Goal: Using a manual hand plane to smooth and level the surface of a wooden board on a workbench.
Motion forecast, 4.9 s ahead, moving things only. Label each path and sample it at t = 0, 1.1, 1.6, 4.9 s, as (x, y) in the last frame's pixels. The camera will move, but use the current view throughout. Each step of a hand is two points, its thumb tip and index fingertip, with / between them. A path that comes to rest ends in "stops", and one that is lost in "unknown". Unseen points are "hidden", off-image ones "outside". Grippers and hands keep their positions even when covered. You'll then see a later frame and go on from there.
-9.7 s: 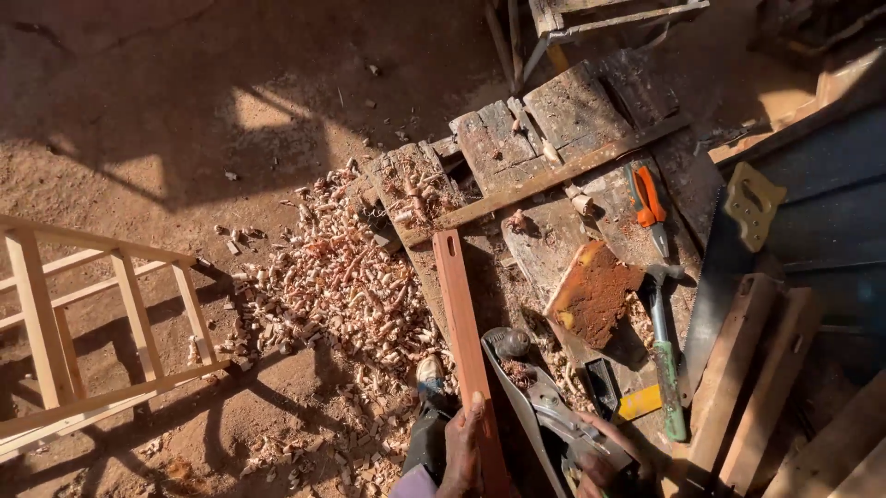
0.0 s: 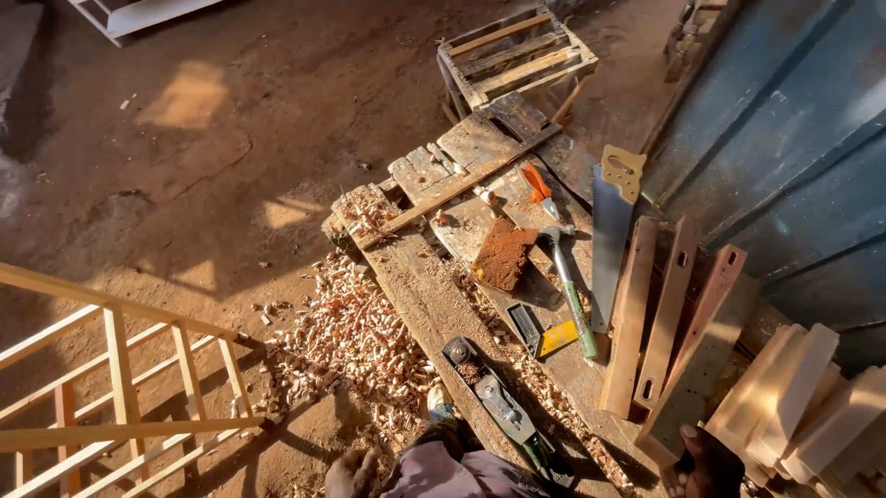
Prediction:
metal hand plane: (501, 405) (501, 405) (515, 417) (561, 427)
brown mortised wooden board: (699, 371) (415, 346) (418, 341) (428, 303)
left hand: (374, 447)/(377, 462) (392, 322)/(397, 335) (392, 314)/(421, 317) (453, 390)/(435, 348)
right hand: (685, 429)/(687, 454) (540, 434)/(570, 413) (541, 441)/(558, 432) (623, 447)/(614, 436)

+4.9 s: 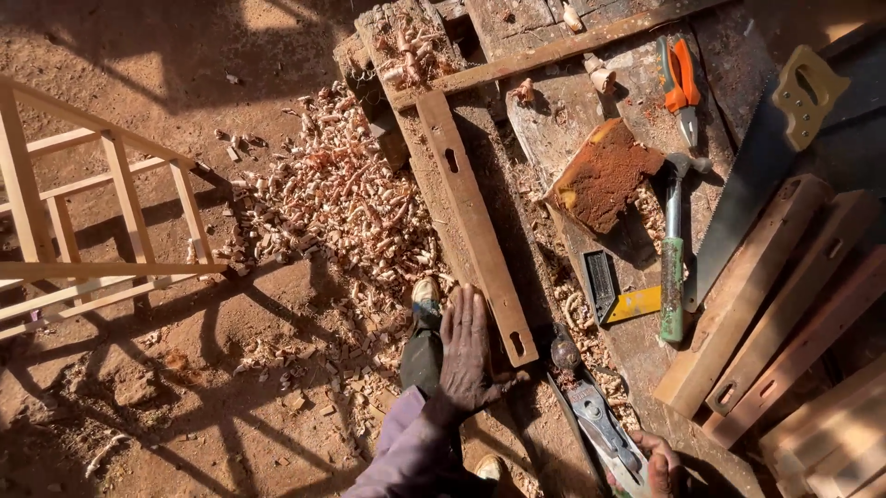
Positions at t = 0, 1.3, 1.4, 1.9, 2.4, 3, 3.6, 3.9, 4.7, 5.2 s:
metal hand plane: (591, 412) (472, 191) (443, 119) (521, 315) (485, 204) (512, 343) (437, 116) (455, 171) (439, 136) (523, 384)
brown mortised wooden board: (476, 228) (484, 248) (482, 234) (479, 256) (478, 239) (472, 239) (475, 232) (468, 250) (469, 239) (473, 255)
left hand: (480, 346)/(476, 297) (512, 329)/(494, 275) (525, 351)/(490, 278) (527, 390)/(487, 292) (525, 353)/(489, 281) (528, 369)/(492, 292) (524, 360)/(482, 283) (515, 387)/(478, 294) (522, 369)/(476, 285) (523, 386)/(478, 299)
right hand: (664, 462)/(633, 423) (477, 202)/(486, 173) (440, 127)/(449, 100) (534, 345)/(540, 301) (493, 220)/(499, 191) (527, 387)/(533, 337) (427, 119)/(435, 93) (455, 194)/(462, 161) (440, 146)/(446, 119) (538, 425)/(545, 379)

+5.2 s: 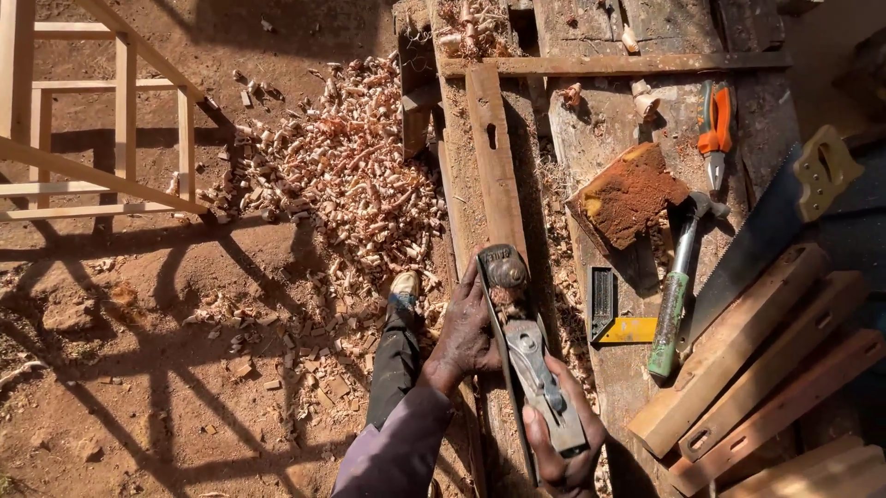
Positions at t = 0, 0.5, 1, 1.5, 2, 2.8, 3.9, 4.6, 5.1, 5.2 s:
metal hand plane: (526, 357) (513, 146) (515, 157) (536, 289) (506, 70) (508, 76) (499, 95) (523, 393) (493, 114) (497, 91)
brown mortised wooden board: (503, 214) (502, 206) (503, 211) (502, 192) (504, 200) (508, 203) (498, 194) (498, 205) (495, 206) (501, 201)
left hand: (525, 360)/(496, 261) (530, 344)/(500, 249) (519, 354)/(498, 253) (525, 349)/(496, 253) (522, 349)/(498, 253) (532, 337)/(500, 248) (522, 337)/(495, 242) (521, 348)/(493, 259) (520, 345)/(499, 250) (515, 344)/(497, 250)
right hand: (532, 405)/(546, 361) (520, 165)/(528, 136) (523, 178)/(528, 150) (543, 326)/(555, 290) (511, 74)/(517, 57) (515, 73)/(524, 54) (501, 106)/(512, 82) (524, 448)/(543, 402) (500, 129)/(512, 100) (507, 94)/(510, 73)

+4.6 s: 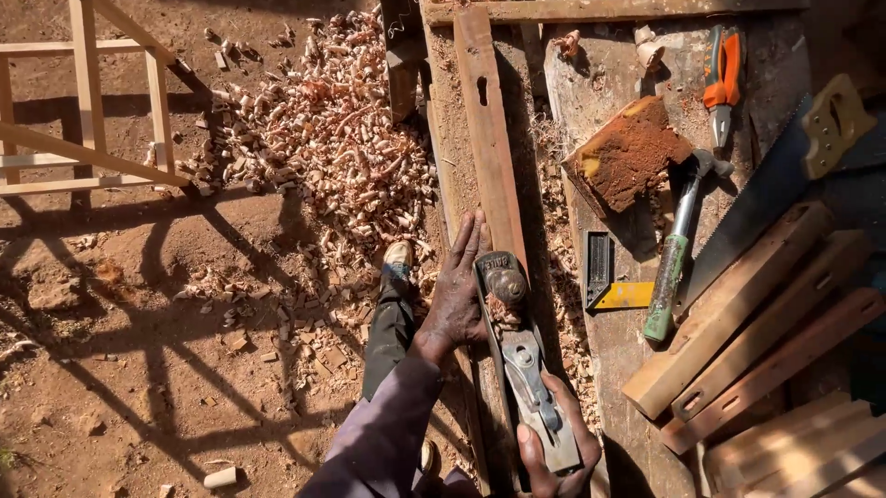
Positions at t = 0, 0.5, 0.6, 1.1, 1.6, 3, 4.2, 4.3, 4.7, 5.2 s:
metal hand plane: (523, 367) (489, 72) (493, 46) outside (519, 247) (536, 368) (544, 339) (536, 239) (512, 52) outside
right hand: (525, 421)/(543, 375) (498, 89)/(510, 57) (504, 49)/(507, 25) outside (523, 284)/(541, 240) (543, 421)/(559, 374) (562, 327)/(573, 286) (550, 254)/(559, 219) (518, 59)/(523, 34) outside

